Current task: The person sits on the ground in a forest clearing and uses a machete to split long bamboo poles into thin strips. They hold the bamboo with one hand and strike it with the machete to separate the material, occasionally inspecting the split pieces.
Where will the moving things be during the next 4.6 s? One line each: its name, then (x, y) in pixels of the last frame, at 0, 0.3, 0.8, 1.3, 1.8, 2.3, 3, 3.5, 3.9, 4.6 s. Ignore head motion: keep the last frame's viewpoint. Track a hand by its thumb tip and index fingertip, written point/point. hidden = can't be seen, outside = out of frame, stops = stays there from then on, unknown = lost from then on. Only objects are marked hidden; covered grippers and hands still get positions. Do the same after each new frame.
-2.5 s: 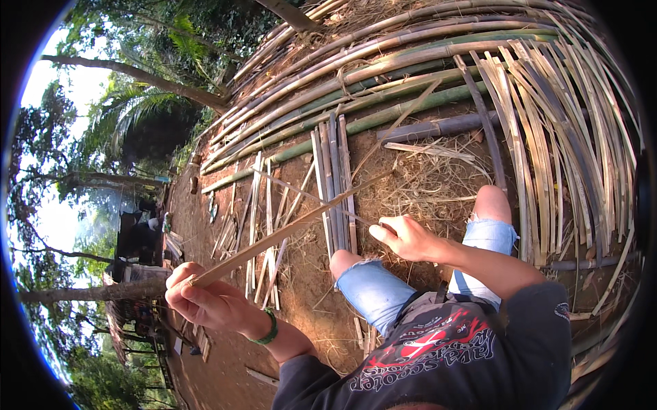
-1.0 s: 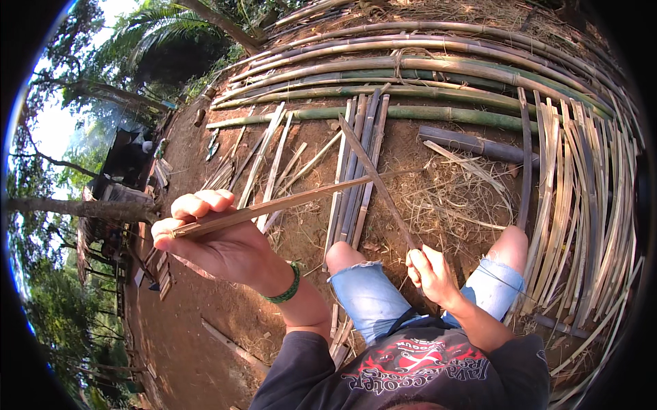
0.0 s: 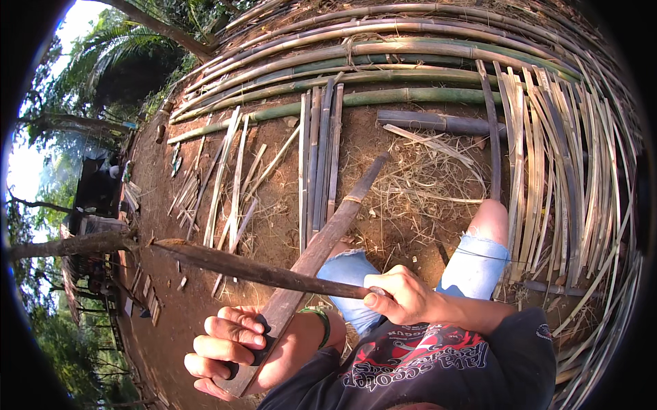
flat split bamboo strip: (328, 236) (327, 239) (327, 235) (331, 236) (326, 239) (327, 245) (329, 261) (342, 260) (347, 264) (358, 239)
machete: (277, 277) (301, 262) (347, 219) (331, 268) (361, 206) (347, 239) (275, 313) (297, 308) (293, 300) (324, 258)
left hand: (198, 391)/(227, 368) (210, 394)/(243, 380) (221, 394)/(241, 380) (226, 407)/(245, 389) (221, 403)/(242, 386) (220, 403)/(250, 390) (282, 400)/(268, 387) outside/(285, 396) outside/(301, 409) outside/(291, 395)
right hand: (367, 295)/(377, 295) (377, 267)/(390, 276) (396, 250)/(409, 257) (396, 257)/(413, 263) (404, 237)/(420, 247) (407, 250)/(424, 257) (376, 321)/(405, 332) (394, 321)/(421, 321) (398, 321)/(424, 325) (405, 281)/(424, 285)

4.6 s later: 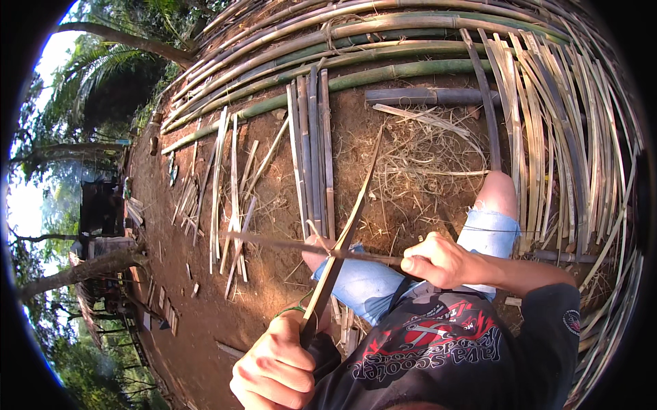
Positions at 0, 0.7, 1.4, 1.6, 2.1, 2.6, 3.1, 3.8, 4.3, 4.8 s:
flat split bamboo strip: (349, 230) (339, 233) (336, 216) (336, 212) (331, 212) (323, 203) (318, 200) (303, 190) (303, 186) (299, 186)
machete: (323, 250) (317, 253) (323, 261) (386, 171) (353, 183) (355, 184) (359, 170) (386, 141) (392, 138) (388, 147)
left hand: outside/(298, 396) (258, 409)/(281, 392) (258, 374)/(254, 376) (255, 366)/(248, 373) (240, 365)/(238, 362) (220, 359)/(223, 358) (173, 356)/(194, 354) (155, 335)/(175, 333) (146, 313)/(175, 326) (140, 307)/(161, 317)
right hand: (409, 266)/(429, 267) (402, 248)/(424, 254) (402, 246)/(426, 250) (414, 196)/(436, 211) (403, 199)/(427, 209) (403, 182)/(421, 191) (397, 177)/(414, 191) (402, 157)/(419, 173) (402, 155)/(416, 170) (402, 167)/(412, 185)

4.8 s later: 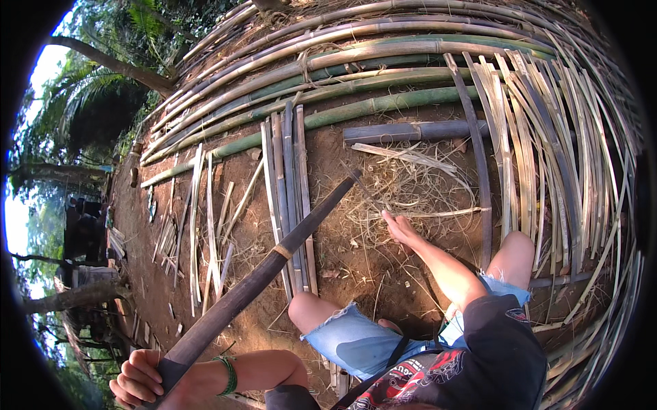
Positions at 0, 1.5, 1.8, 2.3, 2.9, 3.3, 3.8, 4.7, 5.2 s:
flat split bamboo strip: (267, 269) (242, 294) (242, 280) (255, 261) (246, 253) (248, 238) (196, 266) (262, 338) (270, 317)
machete: (368, 193) (236, 289) (253, 265) (329, 201) (352, 199) (365, 190) (386, 230) (319, 214) (268, 252)
left hand: (123, 399)/(145, 408) outside/(129, 397) (115, 404)/(132, 385) (112, 395)/(131, 380) (96, 375)/(118, 359) (85, 356)/(106, 342) (63, 319)/(80, 300) unknown
right hand: (384, 214)/(396, 231) (303, 317)/(316, 309) (320, 297)/(329, 298) (356, 242)/(364, 257) (357, 224)/(366, 243) (371, 216)/(374, 236) (396, 257)/(397, 269) (353, 290)/(354, 282) (337, 300)/(346, 298)

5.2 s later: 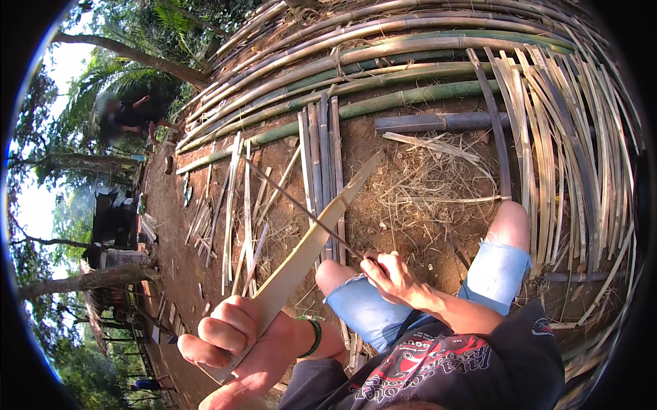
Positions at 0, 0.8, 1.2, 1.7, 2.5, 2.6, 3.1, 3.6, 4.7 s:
flat split bamboo strip: (311, 244) (301, 233) (292, 247) (310, 256) (320, 254) (322, 248) (328, 250) (327, 238) (309, 234)
machete: (308, 213) (322, 228) (370, 182) (360, 211) (358, 229) (393, 188) (411, 194) (398, 199) (403, 188)
left hand: outside/(225, 358) (180, 389)/(204, 343) (159, 385)/(189, 355) outside/(185, 383) outside/(203, 394) outside/(201, 393) outside/(206, 395) outside/(203, 388) (127, 375)/(160, 348)
right hand: (366, 260)/(374, 262) (374, 239)/(382, 241) (393, 207)/(403, 223) (399, 235)/(407, 239) (411, 235)/(424, 247) (420, 220)/(431, 235) (431, 207)/(442, 224) (418, 212)/(430, 224) (417, 204)/(423, 220)

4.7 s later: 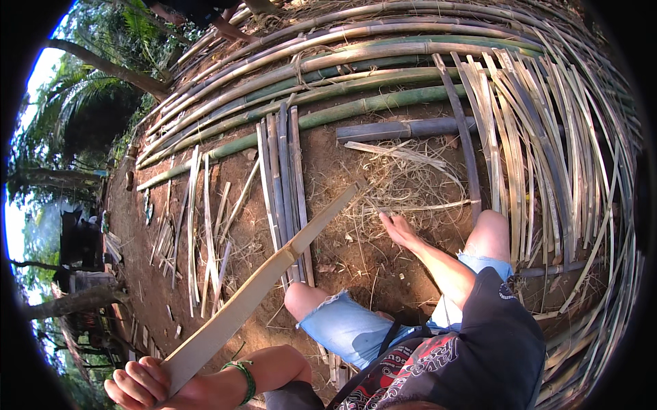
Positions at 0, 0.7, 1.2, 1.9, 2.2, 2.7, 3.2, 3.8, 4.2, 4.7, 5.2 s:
flat split bamboo strip: (275, 266) (235, 291) (213, 338) (293, 273) (296, 272) (300, 287) (301, 307) (284, 313) (276, 311) (280, 313) (278, 297)
machete: (370, 200) (374, 193) (388, 215) (404, 206) (525, 170) (439, 207) (316, 273) (385, 204) (303, 253) (311, 261) (327, 238)
left hand: outside/(140, 402) (101, 405)/(127, 377) outside/(141, 390) (107, 400)/(131, 388) (105, 399)/(131, 388) outside/(134, 409) outside outside outside outside outside
right hand: (384, 216)/(392, 231) (391, 214)/(398, 233) (392, 245)/(396, 248) (410, 242)/(409, 257) (517, 181)/(502, 185) (440, 238)/(437, 248) (375, 284)/(388, 281) (397, 225)/(407, 237) (359, 296)/(377, 294) (369, 278)/(383, 277) (375, 264)/(385, 264)

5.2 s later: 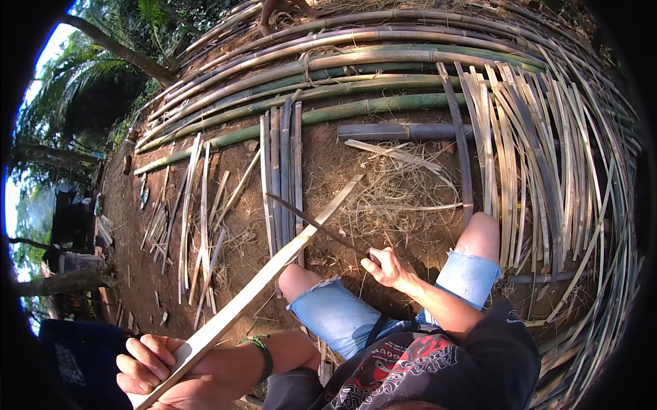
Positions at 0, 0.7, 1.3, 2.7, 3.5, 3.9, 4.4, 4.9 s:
flat split bamboo strip: (275, 264) (240, 231) (276, 244) (282, 222) (275, 223) (272, 234) (279, 218) (267, 206)
machete: (320, 228) (289, 183) (289, 213) (376, 187) (375, 189) (370, 190) (377, 186) (308, 195)
left hand: outside/(152, 386) (61, 338)/(78, 303) (102, 409)/(143, 377) (109, 391)/(118, 358) (95, 373)/(105, 344) (98, 386)/(110, 349) (73, 361)/(91, 331) (49, 310)/(86, 295)
right hand: (365, 255)/(375, 257) (333, 253)/(344, 267) (347, 264)/(355, 269) (381, 210)/(390, 227) (382, 210)/(391, 229) (384, 210)/(389, 220) (388, 209)/(393, 227) (351, 229)/(359, 241)

